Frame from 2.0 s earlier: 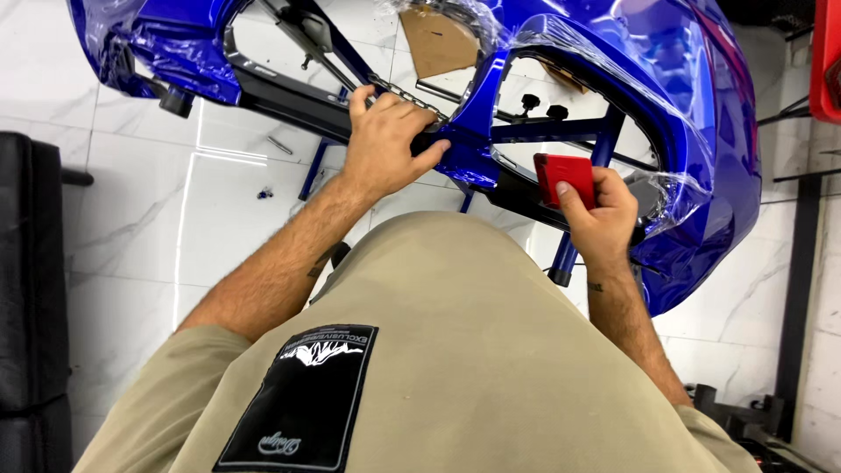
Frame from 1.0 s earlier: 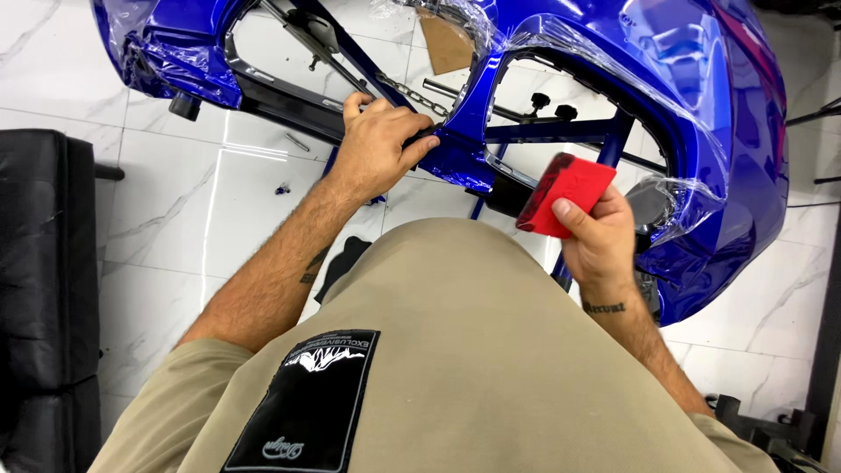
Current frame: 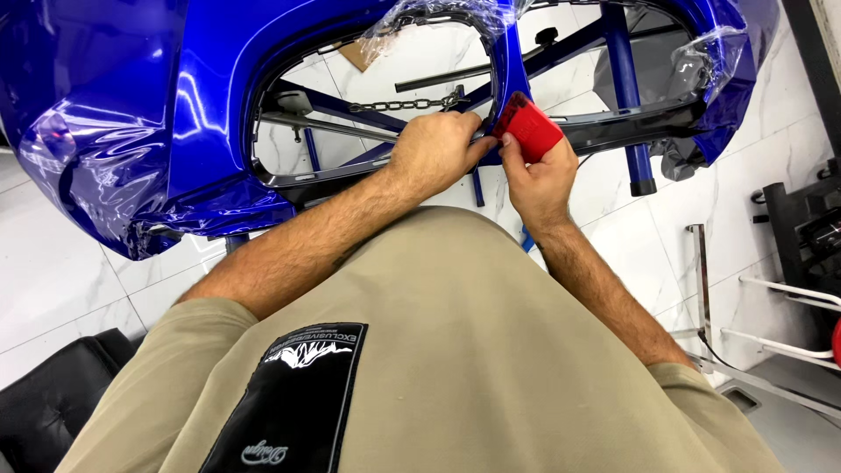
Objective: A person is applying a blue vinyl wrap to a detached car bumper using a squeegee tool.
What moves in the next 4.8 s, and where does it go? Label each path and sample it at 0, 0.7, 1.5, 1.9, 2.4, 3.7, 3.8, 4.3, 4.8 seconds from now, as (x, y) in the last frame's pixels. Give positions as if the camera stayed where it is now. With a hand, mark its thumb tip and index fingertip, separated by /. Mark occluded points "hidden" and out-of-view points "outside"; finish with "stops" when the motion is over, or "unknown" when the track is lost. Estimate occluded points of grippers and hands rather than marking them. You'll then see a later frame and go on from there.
red squeegee: (528, 127) (525, 134) (591, 206) (554, 234) (546, 139) (533, 141) (523, 145) (515, 149) (506, 157)
right hand: (508, 136)/(521, 124) (505, 136)/(524, 136) (582, 218)/(602, 206) (525, 248)/(535, 225) (510, 149)/(513, 151) (503, 150)/(503, 151) (496, 156)/(501, 153) (502, 145)/(501, 146) (499, 150)/(492, 142)

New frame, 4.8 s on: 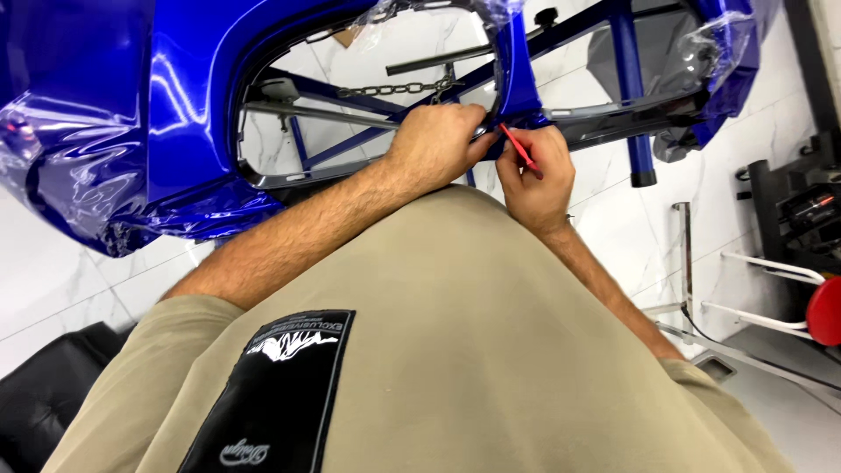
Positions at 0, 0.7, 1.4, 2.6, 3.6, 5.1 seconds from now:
red squeegee: (520, 150) (602, 141) (548, 137) (573, 139) (525, 126) (546, 81)
left hand: (489, 139)/(473, 129) (508, 120)/(495, 107) (493, 137)/(498, 111) (481, 137)/(496, 109) (499, 150)/(467, 127) (494, 118)/(470, 94)
right hand: (512, 142)/(506, 135) (579, 145)/(567, 152) (530, 136)/(508, 140) (553, 135)/(545, 125) (556, 103)/(538, 116) (557, 84)/(539, 74)

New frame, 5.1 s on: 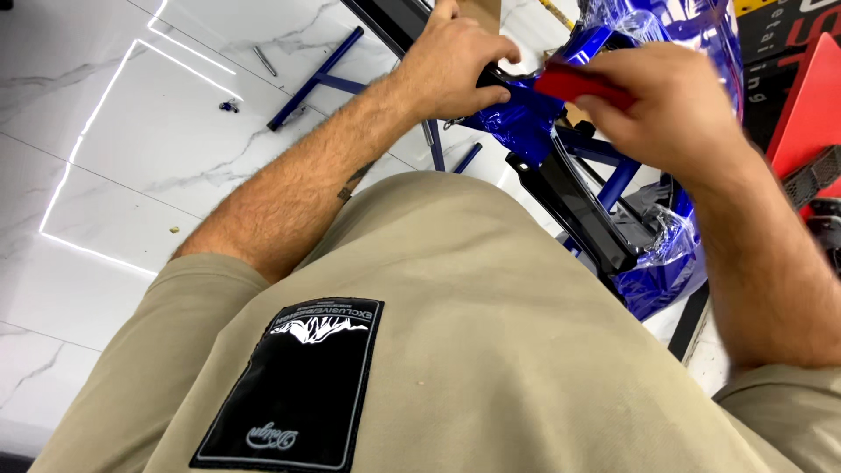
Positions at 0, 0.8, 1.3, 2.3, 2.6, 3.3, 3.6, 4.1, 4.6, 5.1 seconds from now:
red squeegee: (578, 85) (653, 191) (581, 144) (598, 149) (584, 140) (579, 151) (575, 147) (618, 191) stops
left hand: (512, 99)/(515, 62) (520, 86)/(519, 88) (524, 82)/(528, 89) (510, 107)/(510, 81) (525, 113)/(521, 78) (521, 111)/(518, 76) (528, 109)/(520, 78) (567, 110)/(560, 115) (559, 118)/(550, 121) (566, 129)/(564, 126)
right hand: (582, 96)/(579, 76) (637, 194)/(664, 181) (561, 139)/(566, 132) (573, 142)/(583, 138) (566, 127)/(570, 121) (562, 136)/(563, 130) (560, 136)/(563, 140) (590, 190)/(599, 187) (588, 193)/(590, 189) (593, 194)/(597, 188)

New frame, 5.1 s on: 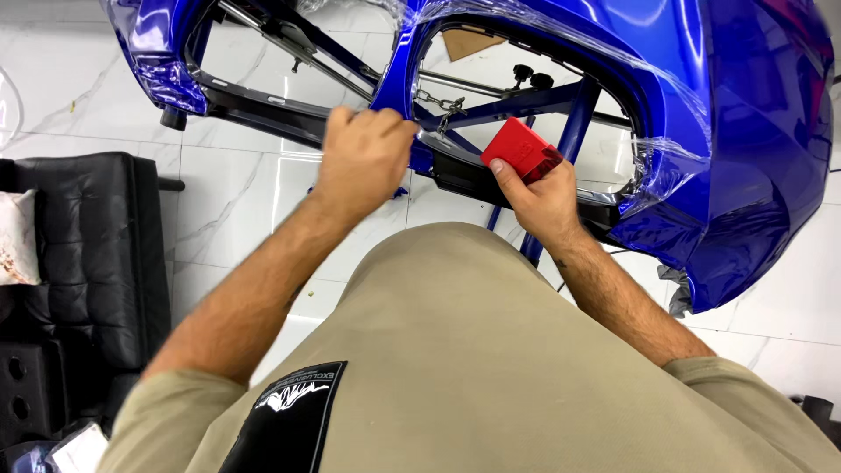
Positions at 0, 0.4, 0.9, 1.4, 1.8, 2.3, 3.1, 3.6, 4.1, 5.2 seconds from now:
red squeegee: (520, 151) (524, 168) (457, 220) (435, 226) (420, 222) (422, 223) (425, 227) (429, 225) (439, 227) (408, 123)
left hand: (413, 132)/(414, 128) (368, 155)/(378, 162) (398, 160)/(401, 175) (397, 164)/(402, 183) (397, 125)/(396, 91) (416, 133)/(410, 102) (407, 127)/(413, 114) (420, 133)/(415, 115) (372, 117)/(371, 82) (395, 148)/(403, 159)
right hand: (498, 166)/(505, 157) (501, 177)/(521, 157) (461, 168)/(448, 186) (435, 165)/(432, 177) (429, 163)/(428, 190) (429, 163)/(428, 188) (426, 172)/(426, 192) (430, 171)/(429, 190) (443, 173)/(440, 185) (407, 139)/(396, 115)

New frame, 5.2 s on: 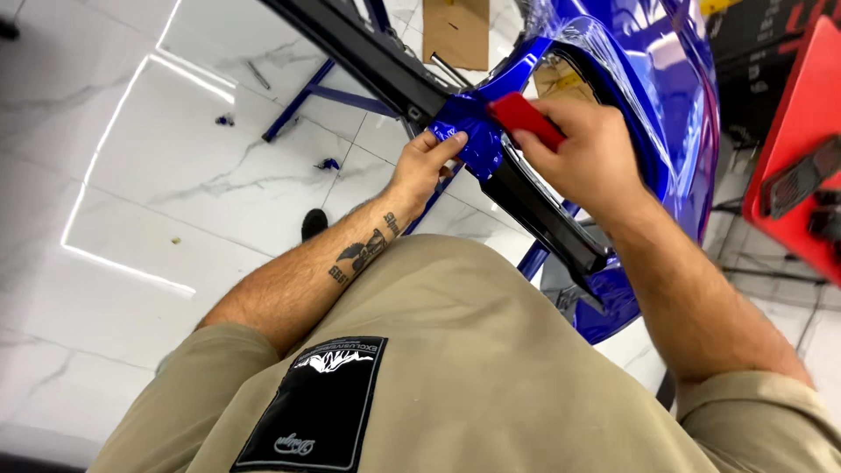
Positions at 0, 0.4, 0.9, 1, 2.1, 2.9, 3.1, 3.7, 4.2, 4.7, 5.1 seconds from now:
red squeegee: (526, 121) (485, 115) (516, 129) (536, 117) (506, 137) (570, 141) (540, 129) (505, 139) (518, 132) (593, 160) (590, 213)
left hand: (467, 133)/(461, 146) (470, 136)/(460, 151) (476, 134)/(471, 148) (474, 136)/(470, 148) (486, 142)/(476, 160) (505, 145)/(491, 156) (502, 148)/(491, 160) (499, 145)/(490, 160) (497, 148)/(490, 159) (497, 147)/(484, 158) (505, 129)/(486, 128)
right hand: (513, 135)/(518, 108) (495, 119)/(502, 121) (520, 135)/(525, 124) (534, 126)/(539, 108) (513, 141)/(511, 135) (569, 146)/(581, 126) (535, 137)/(546, 118) (522, 152)/(516, 137) (519, 135)/(522, 126) (588, 166)/(597, 152) (589, 217)/(598, 206)

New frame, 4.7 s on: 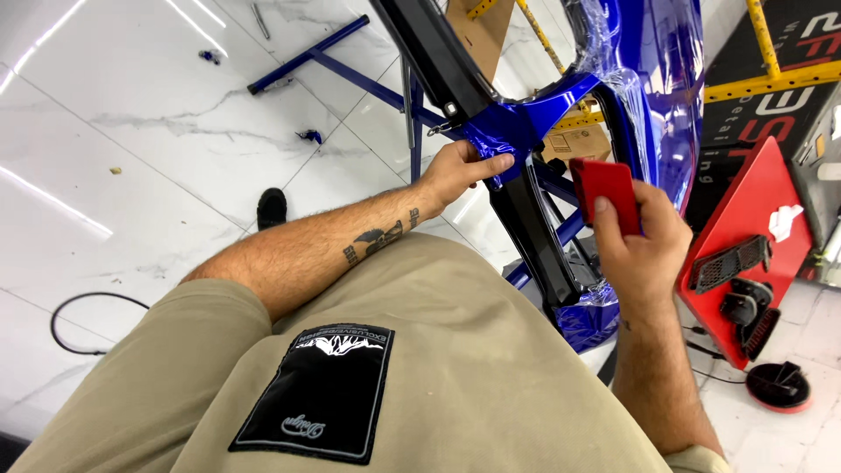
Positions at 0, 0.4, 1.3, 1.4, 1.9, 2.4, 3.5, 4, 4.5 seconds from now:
red squeegee: (605, 196) (583, 245) (525, 127) (513, 126) (517, 124) (504, 121) (495, 265) (530, 134) (511, 109)
left hand: (518, 159)/(498, 167) (529, 144)/(508, 139) (478, 133)/(467, 148) (476, 138)/(465, 149) (462, 139)/(456, 140) (460, 126)/(458, 134) (488, 110)/(508, 105) (469, 109)/(491, 90) (472, 101)/(483, 93)
right hand: (597, 200)/(611, 189) (581, 249)/(591, 240) (529, 134)/(533, 128) (520, 134)/(524, 130) (527, 134)/(527, 137) (522, 125)/(519, 132) (495, 255)/(487, 257) (517, 138)/(528, 141) (505, 109)/(513, 105)

